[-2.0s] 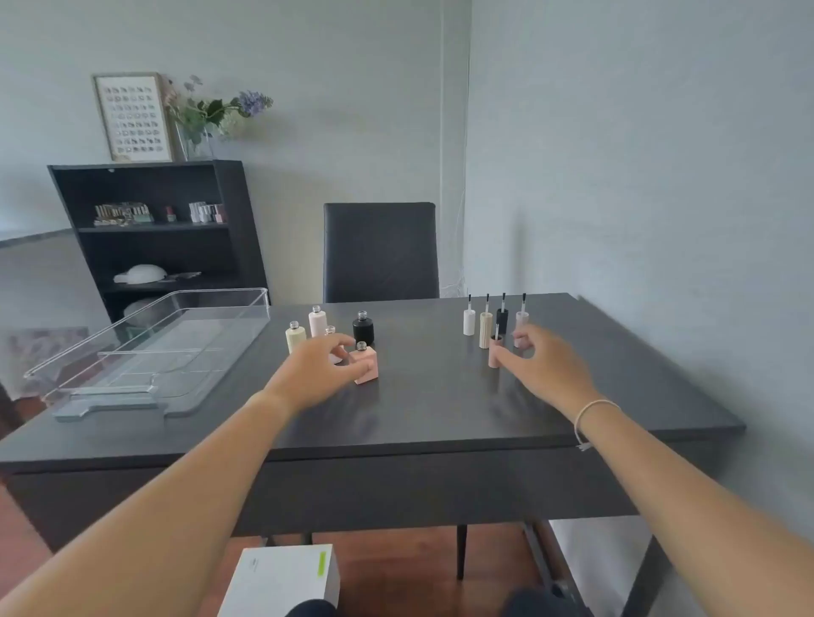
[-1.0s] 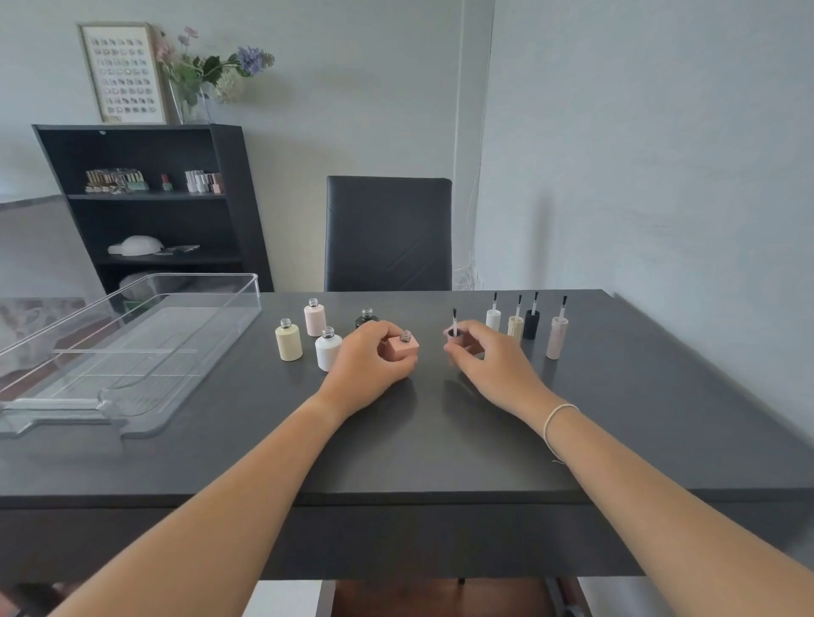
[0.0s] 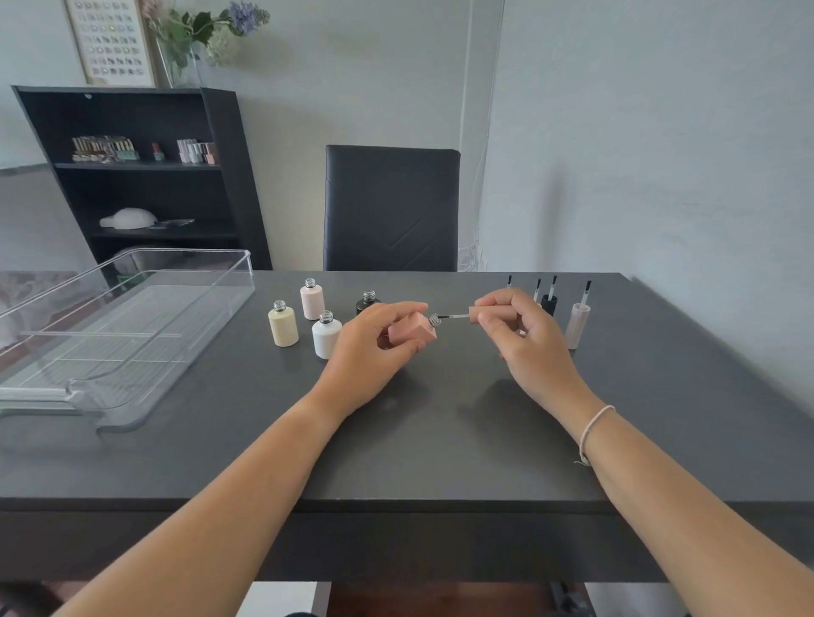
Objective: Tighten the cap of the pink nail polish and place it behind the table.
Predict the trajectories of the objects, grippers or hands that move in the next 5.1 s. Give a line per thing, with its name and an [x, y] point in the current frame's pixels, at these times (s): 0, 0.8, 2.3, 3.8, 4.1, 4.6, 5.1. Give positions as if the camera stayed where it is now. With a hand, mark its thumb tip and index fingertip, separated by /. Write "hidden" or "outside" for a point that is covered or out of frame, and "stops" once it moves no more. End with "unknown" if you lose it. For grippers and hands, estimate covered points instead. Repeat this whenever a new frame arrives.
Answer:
square coral-pink nail polish bottle: [411, 331] [414, 336] [418, 338] [429, 340] [453, 302] [429, 286] [431, 287]
coral-pink brush cap: [491, 313] [480, 323] [459, 332] [460, 324] [460, 274] [430, 260] [433, 261]
left hand: [421, 341]/[429, 303] [421, 348]/[434, 308] [426, 351]/[434, 321] [432, 352]/[435, 318] [435, 367]/[433, 348] stops
right hand: [481, 311]/[476, 310] [469, 324]/[464, 322] [467, 323]/[473, 342] [469, 312]/[468, 323] [457, 253]/[458, 263] [426, 242]/[431, 254] [428, 244]/[437, 252]

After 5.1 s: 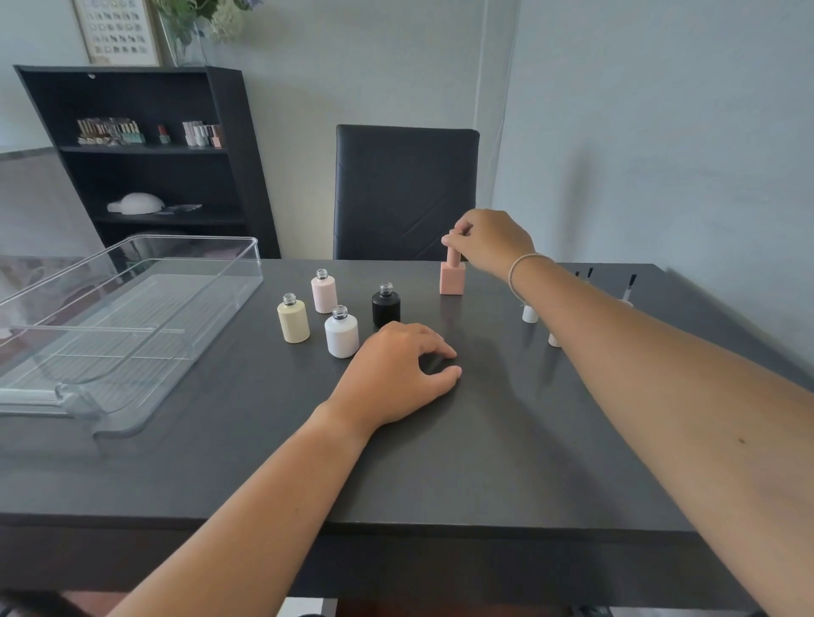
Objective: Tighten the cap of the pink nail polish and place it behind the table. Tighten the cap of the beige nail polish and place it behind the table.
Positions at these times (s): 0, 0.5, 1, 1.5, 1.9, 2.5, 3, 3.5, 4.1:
beige nail polish bottle: [294, 321] [294, 321] [294, 321] [294, 321] [294, 321] [294, 321] [408, 304] [431, 339] [437, 344]
beige brush cap: [555, 340] [555, 340] [585, 333] [551, 338] [515, 345] [521, 344] [534, 342] [595, 329] [576, 341]
left hand: [459, 366]/[458, 352] [456, 367]/[456, 356] [454, 369]/[457, 362] [451, 362]/[456, 356] [315, 291]/[321, 284] [298, 323]/[291, 297] [419, 313]/[422, 273] [445, 350]/[443, 319] [451, 357]/[454, 321]
right hand: [450, 231]/[459, 240] [517, 250]/[517, 254] [550, 310]/[569, 288] [527, 310]/[531, 317] [494, 322]/[503, 326] [495, 321]/[504, 324] [502, 315]/[500, 309] [529, 300]/[533, 305] [515, 310]/[523, 321]

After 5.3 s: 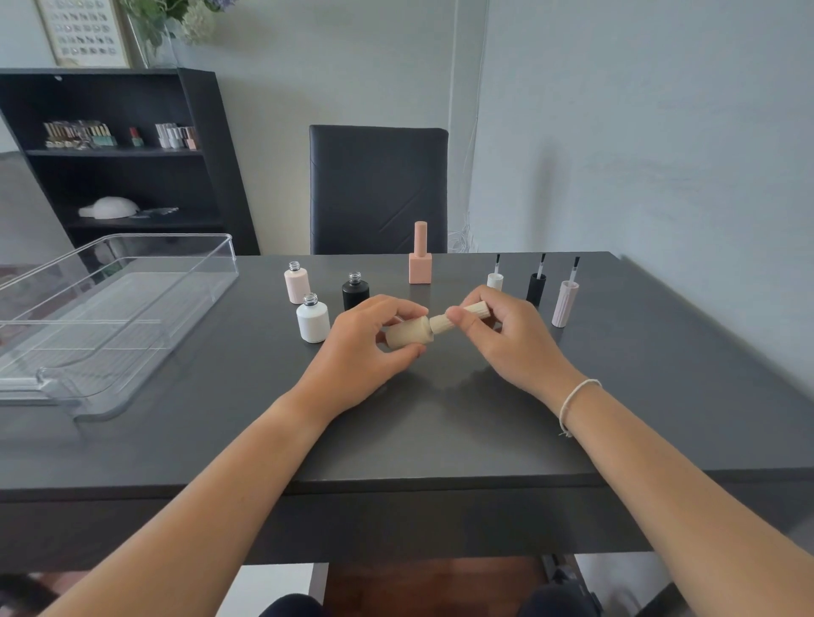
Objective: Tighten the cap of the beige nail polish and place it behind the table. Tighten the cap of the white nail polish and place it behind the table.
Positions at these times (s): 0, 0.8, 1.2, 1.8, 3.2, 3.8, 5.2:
beige nail polish bottle: [407, 333] [406, 333] [405, 334] [406, 336] [446, 268] stops
beige brush cap: [459, 317] [455, 320] [455, 318] [455, 321] [449, 236] stops
left hand: [421, 347]/[429, 313] [420, 346]/[428, 314] [419, 347]/[428, 313] [420, 347]/[429, 316] [432, 360]/[431, 344] [431, 358]/[431, 342] [321, 324]/[299, 294]
right hand: [447, 308]/[458, 326] [452, 301]/[468, 330] [453, 304]/[467, 325] [457, 313]/[463, 323] [444, 223]/[453, 230] [440, 223]/[446, 222] [489, 282]/[498, 274]

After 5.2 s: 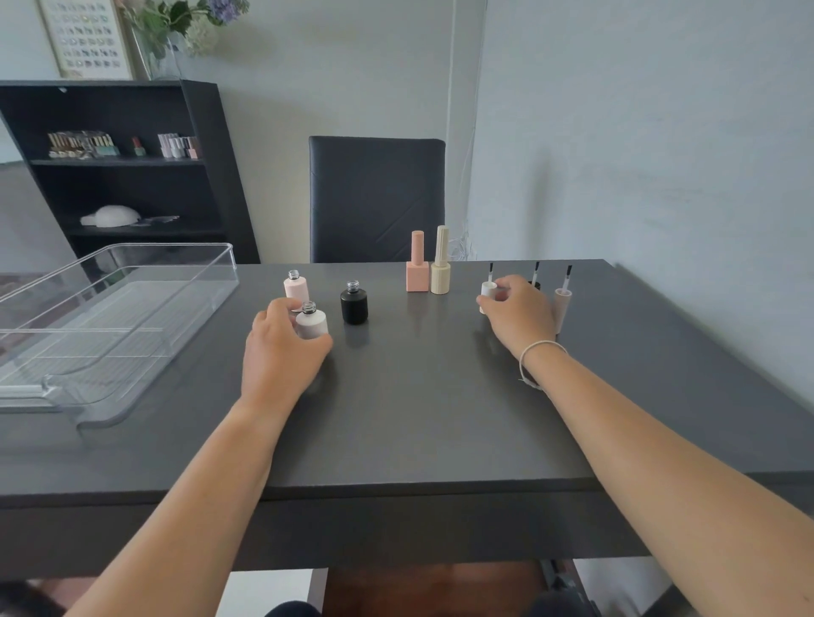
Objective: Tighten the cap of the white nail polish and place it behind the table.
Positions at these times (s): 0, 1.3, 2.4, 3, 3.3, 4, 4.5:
white nail polish bottle: [312, 326] [371, 325] [388, 331] stops
white brush cap: [487, 296] [448, 298] [431, 317] [424, 319] stops
left hand: [320, 332]/[298, 303] [378, 340]/[378, 308] [393, 346]/[400, 315] stops
right hand: [485, 291]/[494, 283] [436, 301]/[438, 299] [423, 317]/[423, 311] [426, 300]/[432, 324] [427, 302]/[434, 320] [428, 305]/[433, 319] [427, 310]/[432, 317]

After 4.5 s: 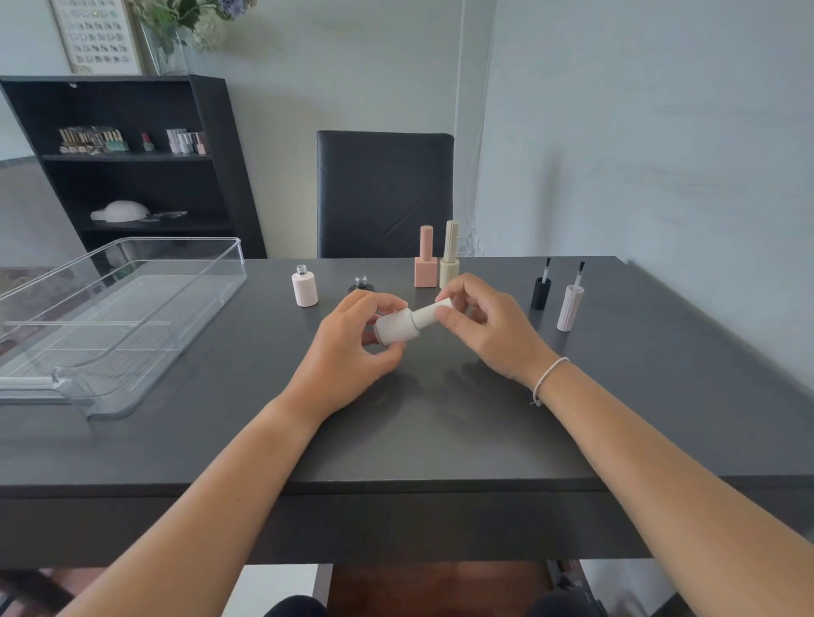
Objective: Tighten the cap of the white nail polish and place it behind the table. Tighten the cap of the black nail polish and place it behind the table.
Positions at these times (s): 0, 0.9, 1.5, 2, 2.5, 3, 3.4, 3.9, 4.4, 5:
white nail polish bottle: [396, 327] [426, 305] [399, 273] stops
white brush cap: [432, 313] [433, 271] [399, 244] stops
black nail polish bottle: [361, 286] [361, 286] [357, 292] [357, 291] [362, 293] [367, 300] [372, 301] [376, 297] stops
black brush cap: [541, 294] [541, 294] [541, 294] [541, 294] [541, 294] [541, 294] [541, 294] [541, 294] [543, 291] [632, 290]
left hand: [401, 342]/[408, 312] [370, 295]/[355, 265] [372, 304]/[363, 280] [371, 304]/[364, 280] [373, 306]/[365, 281] [376, 312]/[369, 287] stops
right hand: [436, 305]/[440, 313] [424, 260]/[430, 266] [399, 233]/[397, 239] [402, 230]/[397, 234] [418, 249]/[414, 240] [506, 278]/[502, 272] [638, 249]/[629, 245] [552, 292]/[543, 280] [538, 294]/[531, 285] [626, 285]/[620, 280]

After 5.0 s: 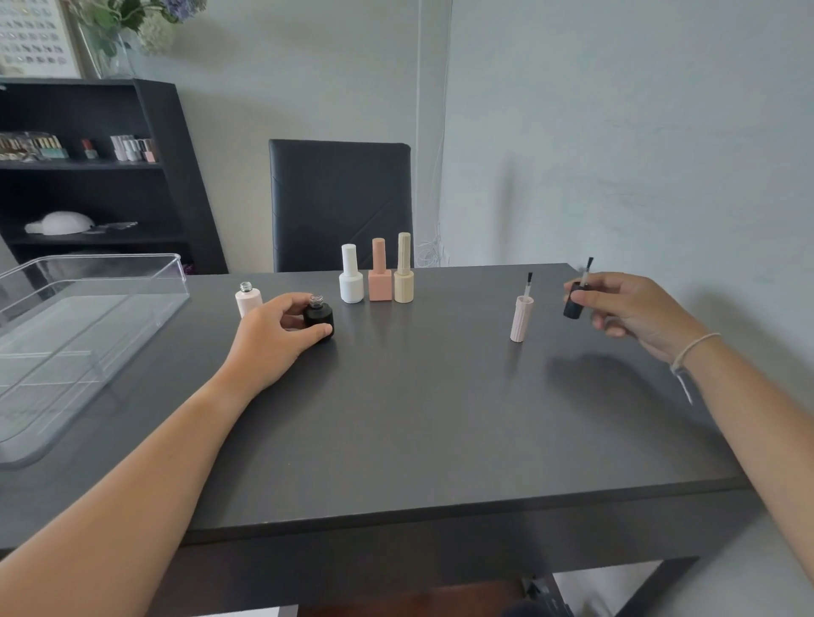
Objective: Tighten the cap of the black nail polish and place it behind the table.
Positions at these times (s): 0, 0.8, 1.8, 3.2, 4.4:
black nail polish bottle: [318, 317] [322, 315] [326, 317] [340, 325] [340, 329]
black brush cap: [575, 302] [377, 303] [390, 309] [380, 307] [372, 312]
left hand: [329, 328]/[321, 300] [332, 326]/[327, 297] [336, 328]/[340, 292] [351, 338]/[354, 303] [351, 343]/[356, 307]
right hand: [571, 295]/[565, 291] [371, 299]/[365, 293] [379, 297]/[370, 293] [371, 316]/[367, 304] [371, 303]/[390, 319]

